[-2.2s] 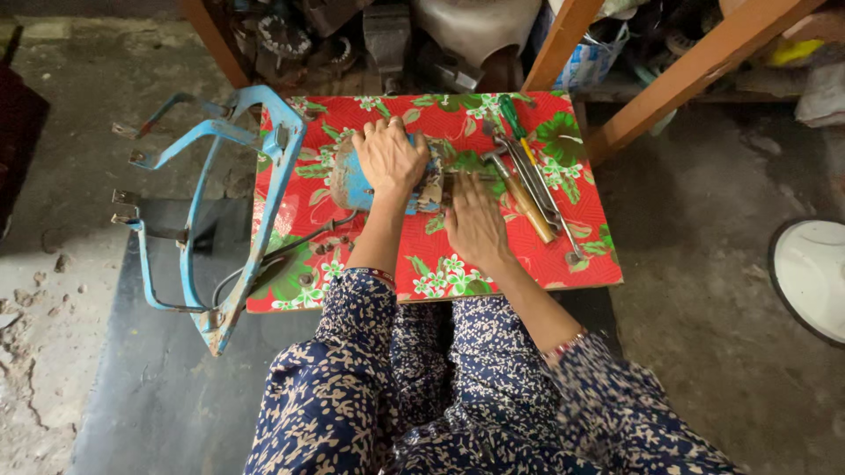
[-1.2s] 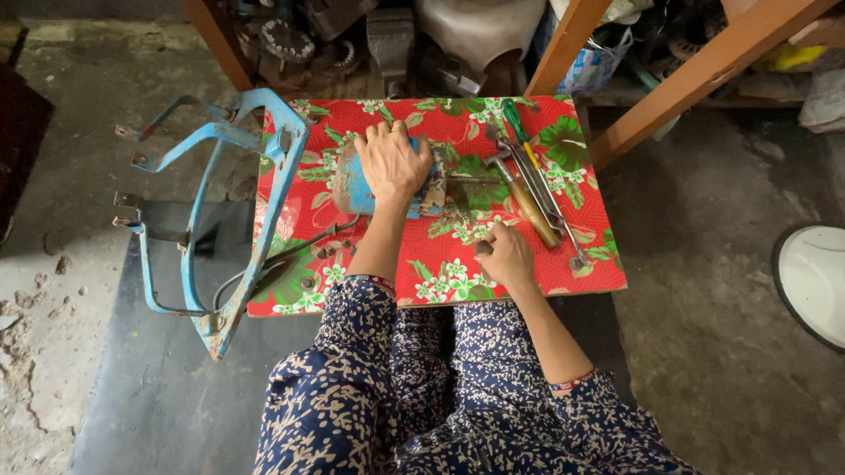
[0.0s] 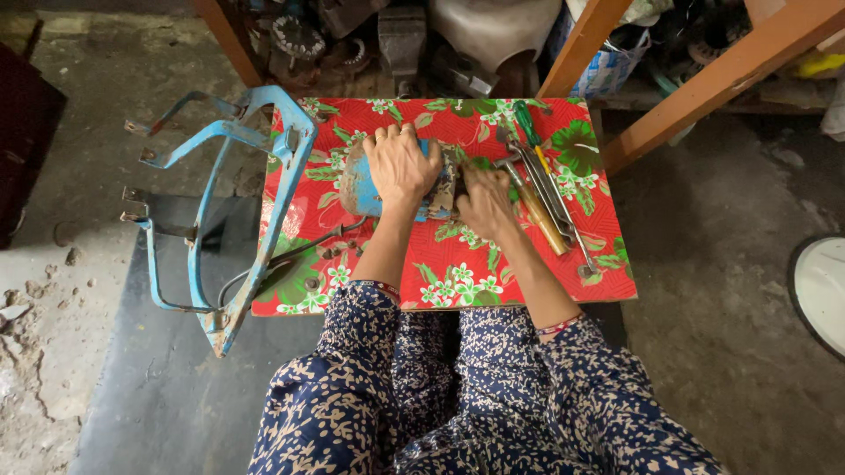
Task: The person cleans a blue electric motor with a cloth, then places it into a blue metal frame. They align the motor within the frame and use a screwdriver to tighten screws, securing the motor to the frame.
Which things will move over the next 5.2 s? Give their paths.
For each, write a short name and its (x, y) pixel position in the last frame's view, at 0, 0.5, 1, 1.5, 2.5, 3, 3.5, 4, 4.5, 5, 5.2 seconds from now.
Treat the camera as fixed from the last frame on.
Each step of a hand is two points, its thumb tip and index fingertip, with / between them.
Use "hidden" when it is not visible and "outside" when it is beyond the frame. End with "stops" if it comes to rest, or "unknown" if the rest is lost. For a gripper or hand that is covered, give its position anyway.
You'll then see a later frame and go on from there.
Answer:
small dark abrasive cloth: (461, 191) (463, 192) (461, 190) (483, 194) (463, 196) (473, 194) (461, 191) (462, 194) (486, 191) (510, 190) (489, 191)
left hand: (432, 141)/(407, 131) (432, 141)/(405, 130) (433, 139)/(408, 130) (431, 140)/(408, 130) (436, 140)/(410, 129) (434, 139)/(409, 128) (434, 138)/(412, 134) (434, 143)/(412, 133) (431, 136)/(409, 131) (439, 141)/(419, 128) (461, 195)/(463, 169)
right hand: (466, 196)/(465, 162) (464, 191)/(461, 173) (466, 185)/(462, 178) (489, 195)/(496, 189) (469, 191)/(466, 185) (483, 191)/(483, 188) (460, 193)/(474, 192) (478, 194)/(480, 192) (500, 184)/(499, 184) (514, 181)/(511, 176) (497, 184)/(492, 172)

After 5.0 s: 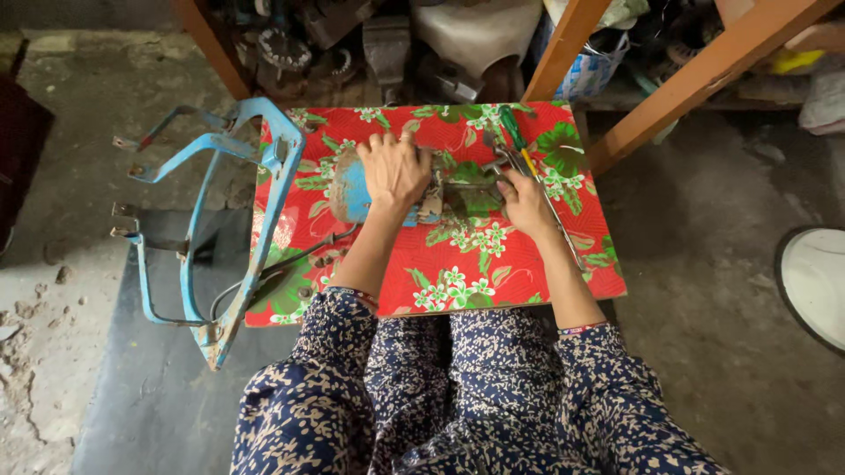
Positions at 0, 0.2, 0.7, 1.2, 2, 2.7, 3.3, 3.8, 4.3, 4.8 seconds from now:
green-handled screwdriver: (523, 153) (523, 153) (523, 153) (523, 153) (523, 153) (523, 153) (523, 153) (533, 160) (546, 155) (554, 224)
small dark abrasive cloth: (499, 191) (480, 192) (494, 187) (494, 183) (491, 182) (490, 180) (483, 189) stops
left hand: (428, 146)/(408, 133) (451, 198)/(453, 172) (478, 177)/(469, 176) (473, 176)/(467, 180) (480, 170)/(473, 170) (476, 159)/(471, 160) (491, 160)/(484, 134) (440, 229)/(432, 205) (438, 245)/(432, 213) (455, 237)/(441, 204)
right hand: (503, 183)/(500, 178) (487, 187)/(481, 175) (486, 189)/(487, 182) (479, 180)/(482, 192) (492, 178)/(482, 175) (504, 156)/(497, 162) (499, 189)/(517, 188) (544, 197)/(547, 194) (502, 184)/(490, 185) (500, 222)/(499, 217)

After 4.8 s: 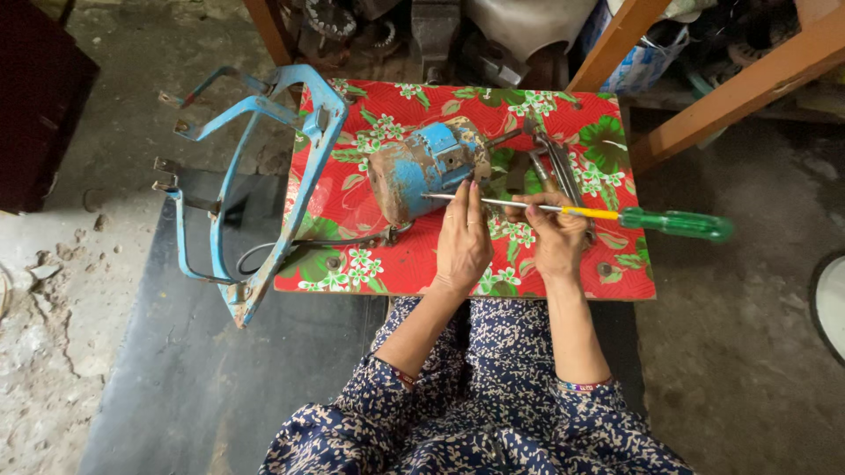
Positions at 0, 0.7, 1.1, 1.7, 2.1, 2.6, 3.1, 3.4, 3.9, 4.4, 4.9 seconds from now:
green-handled screwdriver: (588, 212) (592, 236) (590, 234) (592, 232) (593, 230) (597, 218) (633, 207) (598, 209) (595, 205) (568, 232) (564, 251)
left hand: (481, 218)/(471, 182) (486, 224)/(475, 189) (487, 225)/(477, 188) (486, 223)/(476, 186) (486, 225)/(477, 188) (521, 195)/(493, 206) (518, 188)/(492, 199) (502, 188)/(489, 189) (446, 195)/(458, 134) (423, 202)/(411, 121) (437, 198)/(399, 124)
right hand: (530, 205)/(529, 201) (527, 221)/(525, 213) (526, 219)/(526, 211) (529, 217)/(527, 209) (529, 217)/(530, 209) (529, 210)/(530, 202) (574, 215)/(539, 189) (505, 209)/(497, 198) (493, 208)/(488, 200) (458, 216)/(457, 199) (455, 215)/(457, 205)

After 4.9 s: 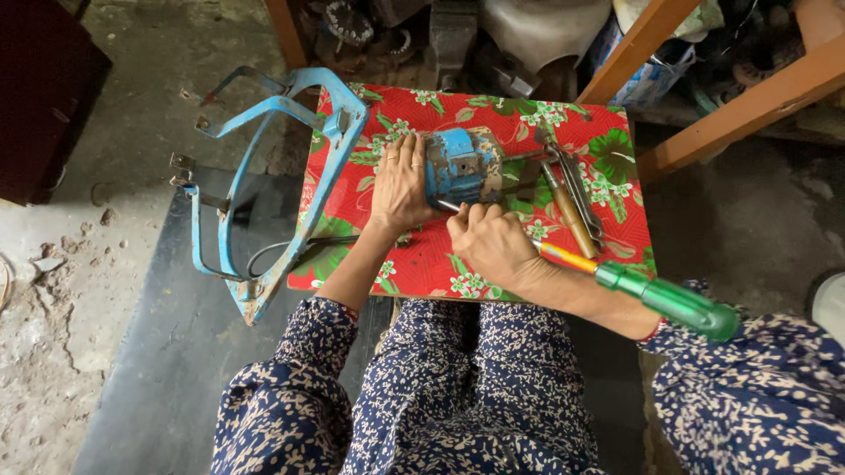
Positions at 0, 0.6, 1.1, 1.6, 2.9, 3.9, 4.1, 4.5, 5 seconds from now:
green-handled screwdriver: (577, 261) (592, 248) (576, 137) (548, 204) (486, 272) (572, 186) stops
left hand: (449, 205)/(415, 132) (442, 211)/(423, 136) (445, 215)/(422, 138) (442, 209)/(418, 132) (397, 127)/(391, 119) (397, 128)/(390, 123) (396, 128)/(391, 124) (393, 131)/(392, 140) (402, 152)/(380, 144)
right hand: (469, 223)/(471, 212) (480, 213)/(477, 211) (574, 130)/(574, 114) (547, 154)/(549, 137) (500, 205)/(526, 171) (555, 168)/(548, 151) (552, 153)/(553, 152) (444, 139)/(465, 120) (456, 111)/(466, 116)

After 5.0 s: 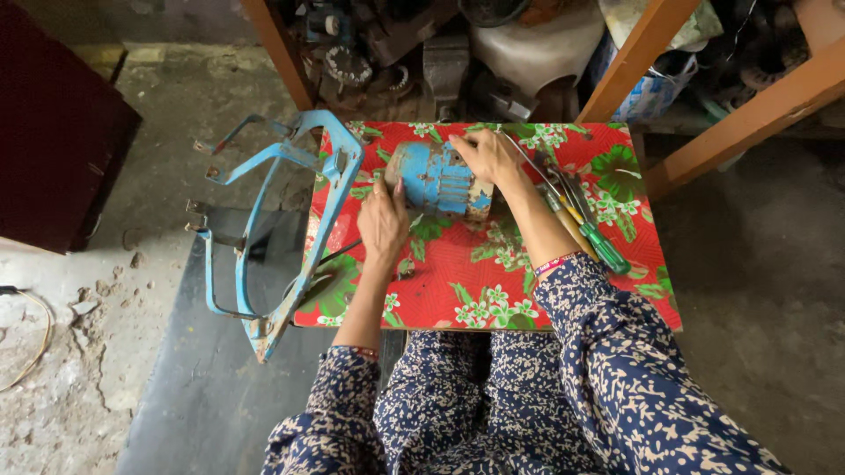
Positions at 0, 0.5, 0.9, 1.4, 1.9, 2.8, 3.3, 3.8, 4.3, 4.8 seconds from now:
blue electric motor: (438, 181) (444, 182) (446, 184) (449, 181) (454, 183) (461, 182) (453, 195) stops
blue metal ring frame: (283, 220) (283, 220) (283, 220) (283, 220) (279, 215) (279, 206) (370, 218) (384, 218) (389, 229) (388, 235)
left hand: (400, 183)/(379, 175) (397, 234)/(381, 235) (398, 232)/(385, 236) (409, 221)/(390, 212) (366, 164)/(319, 142) (345, 154)/(343, 162) (469, 174)/(446, 190) (494, 159)/(459, 174) (466, 211)/(450, 197) (340, 270)/(307, 261)
right hand: (451, 138)/(462, 142) (448, 138)/(467, 142) (448, 139)/(462, 139) (451, 140)/(465, 144) (451, 141)/(463, 143) (449, 141)/(458, 144) (472, 127)/(464, 134) (505, 130)/(484, 137) (471, 158)/(469, 158) (471, 163)/(469, 173)

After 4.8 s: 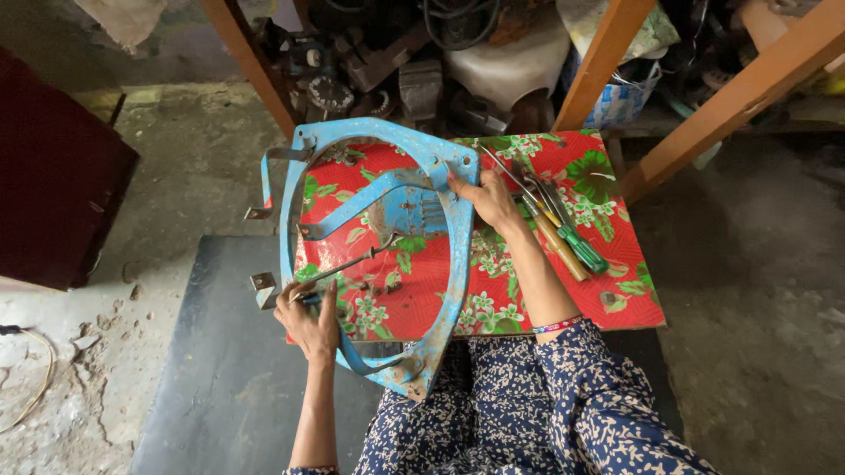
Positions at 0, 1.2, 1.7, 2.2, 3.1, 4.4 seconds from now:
blue metal ring frame: (378, 251) (390, 254) (373, 279) (414, 231) (419, 245) (425, 240)
left hand: (333, 287)/(301, 280) (360, 270)/(356, 283) (334, 265)/(335, 272) (397, 230)/(396, 240) (454, 220)/(440, 223) (433, 209)/(389, 169)
right hand: (450, 178)/(450, 188) (523, 164)/(503, 175) (510, 164)/(490, 178) (575, 150)/(548, 152) (517, 163)/(541, 152) (515, 185)/(549, 160)

